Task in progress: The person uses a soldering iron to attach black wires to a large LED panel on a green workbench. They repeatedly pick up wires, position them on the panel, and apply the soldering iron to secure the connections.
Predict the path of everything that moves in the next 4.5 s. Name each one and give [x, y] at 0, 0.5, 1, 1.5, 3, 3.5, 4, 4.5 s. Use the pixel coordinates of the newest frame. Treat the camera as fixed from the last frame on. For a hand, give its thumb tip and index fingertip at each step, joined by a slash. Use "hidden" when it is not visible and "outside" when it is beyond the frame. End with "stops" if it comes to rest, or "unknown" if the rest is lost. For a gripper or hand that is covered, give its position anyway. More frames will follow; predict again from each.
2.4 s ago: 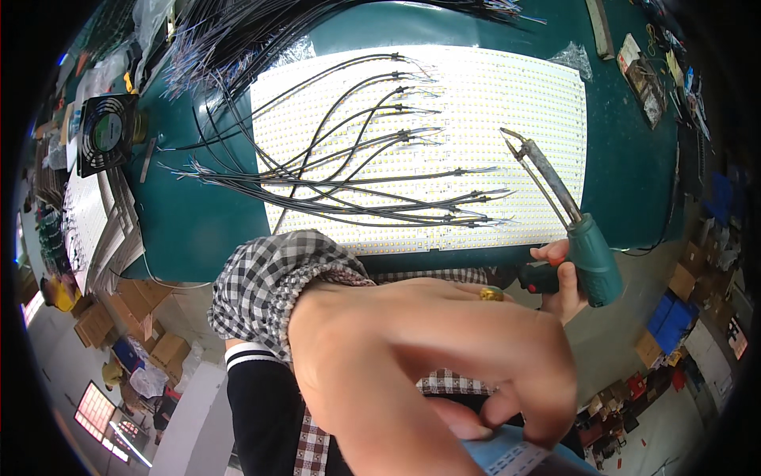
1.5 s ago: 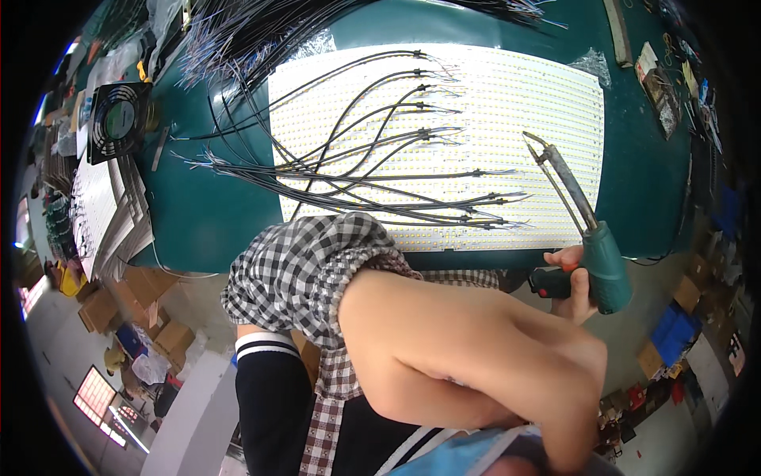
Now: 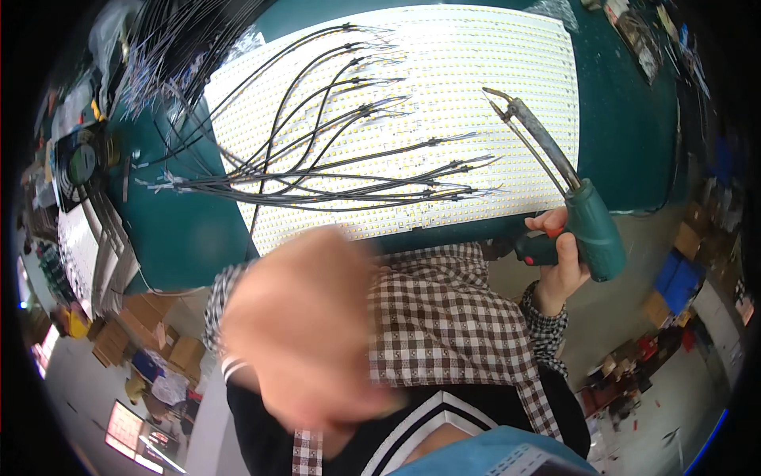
black two-core cable: [321, 168] [321, 168] [321, 168] [321, 168] [283, 177] stops
left hand: [333, 464]/[348, 423] [133, 289]/[126, 262] [129, 279]/[122, 257] [124, 276]/[115, 255] [388, 142]/[382, 135] [387, 141]/[384, 135] [389, 142]/[386, 136] [391, 146]/[386, 141]

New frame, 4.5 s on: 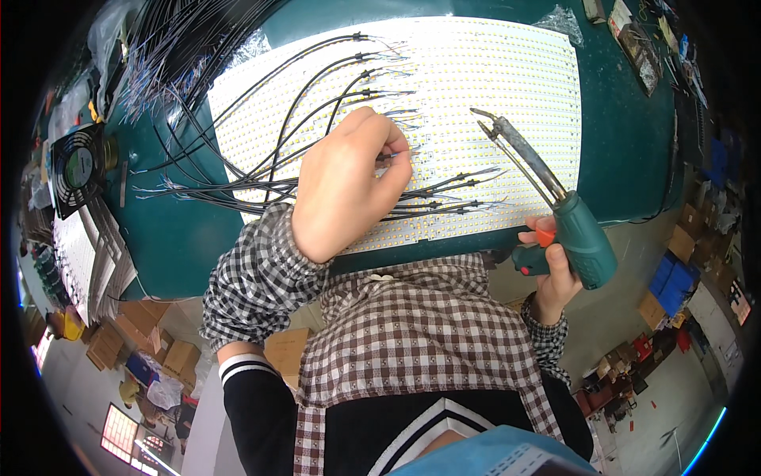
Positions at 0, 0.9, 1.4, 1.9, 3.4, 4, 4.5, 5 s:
green soldering gun: [567, 206] [567, 210] [571, 200] [519, 164] [543, 170] [556, 224] [529, 230] [522, 226]
black two-core cable: [285, 181] [285, 180] [302, 190] [307, 209] [283, 200] [284, 182] stops
left hand: [400, 157]/[395, 153] [399, 156]/[397, 151] [430, 194]/[427, 187] [444, 226]/[450, 213] [414, 182]/[412, 179] [405, 154]/[400, 150] stops
right hand: [553, 245]/[552, 210] [552, 248]/[551, 213] [556, 250]/[551, 203] [475, 219]/[491, 188] [484, 221]/[504, 192] [538, 265]/[534, 226] [503, 270]/[527, 220] [495, 269]/[521, 218]

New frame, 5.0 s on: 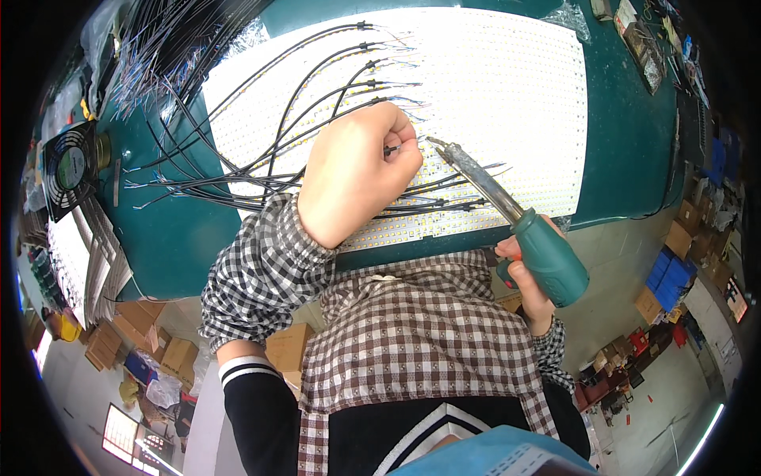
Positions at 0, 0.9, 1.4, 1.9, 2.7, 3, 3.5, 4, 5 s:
green soldering gun: [526, 223] [532, 224] [533, 222] [529, 223] [525, 224] [535, 224] [591, 192] [583, 192] [565, 227]
black two-core cable: hidden hidden hidden hidden hidden hidden [298, 198] [293, 186] [286, 183]
left hand: [407, 146]/[402, 144] [406, 147]/[403, 141] [413, 143]/[409, 139] [413, 144]/[409, 140] [413, 144]/[409, 140] [412, 143]/[408, 140] [413, 181]/[417, 172] [396, 178]/[395, 175] [404, 160]/[400, 153]
right hand: [498, 265]/[525, 214] [503, 265]/[530, 214] [506, 264]/[533, 213] [502, 266]/[528, 215] [499, 265]/[524, 217] [506, 265]/[523, 224] [585, 227]/[572, 188] [580, 228]/[568, 189] [553, 269]/[545, 227]

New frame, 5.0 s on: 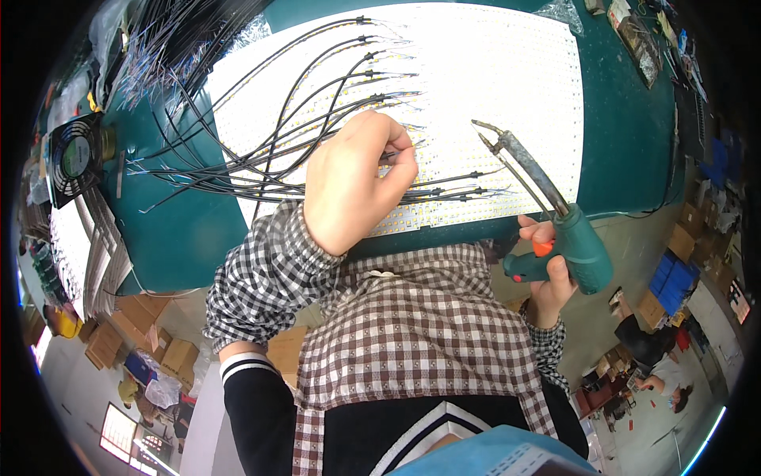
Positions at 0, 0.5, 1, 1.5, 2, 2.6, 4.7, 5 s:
green soldering gun: [566, 219] [536, 232] [527, 229] [522, 229] [528, 231] [541, 227] stops
right hand: [555, 261]/[546, 220] [510, 275]/[526, 226] [499, 273]/[526, 220] [495, 273]/[523, 221] [498, 274]/[525, 220] [514, 266]/[539, 213] [524, 263]/[531, 223] [529, 261]/[526, 223]

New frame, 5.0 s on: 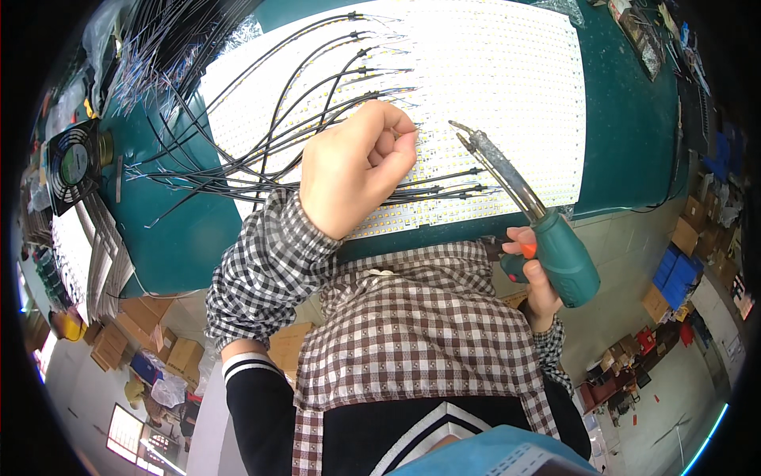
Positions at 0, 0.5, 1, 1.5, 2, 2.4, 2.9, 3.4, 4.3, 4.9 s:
green soldering gun: [546, 223] [546, 223] [546, 224] [542, 226] [534, 228] [531, 226] [526, 224] [523, 223] [547, 221] [567, 221]
left hand: [405, 142]/[400, 132] [397, 144]/[399, 126] [407, 152]/[408, 145] [409, 141]/[408, 137] [410, 142]/[407, 138] [411, 143]/[408, 137] [411, 142]/[407, 137] [410, 142]/[407, 137] [391, 167]/[405, 145] [416, 177]/[416, 172]
right hand: [530, 258]/[527, 219] [530, 258]/[527, 221] [516, 264]/[541, 209] [514, 269]/[540, 213] [507, 271]/[531, 215] [502, 270]/[528, 217] [498, 267]/[526, 216] [496, 268]/[524, 216] [524, 261]/[525, 231] [550, 260]/[542, 233]

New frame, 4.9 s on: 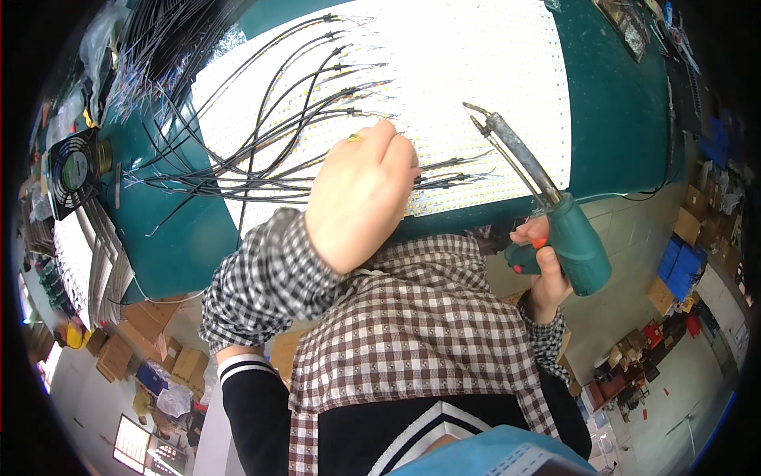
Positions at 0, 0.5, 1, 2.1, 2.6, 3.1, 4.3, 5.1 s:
green soldering gun: [559, 207] [558, 208] [550, 213] [519, 227] [514, 227] [510, 227] [530, 221] [517, 227]
black two-core cable: [300, 190] [292, 190] [275, 195] [275, 191] stops
left hand: [401, 170]/[399, 165] [404, 158]/[402, 152] [380, 160]/[376, 154] [379, 159]/[374, 152] [380, 158]/[374, 152] [379, 159]/[373, 153] [386, 155]/[380, 149] [387, 153]/[384, 148]
right hand: [544, 248]/[535, 222] [543, 249]/[533, 221] [534, 252]/[525, 219] [493, 273]/[515, 217] [488, 273]/[511, 218] [485, 271]/[508, 217] [505, 262]/[530, 209] [492, 274]/[514, 218]

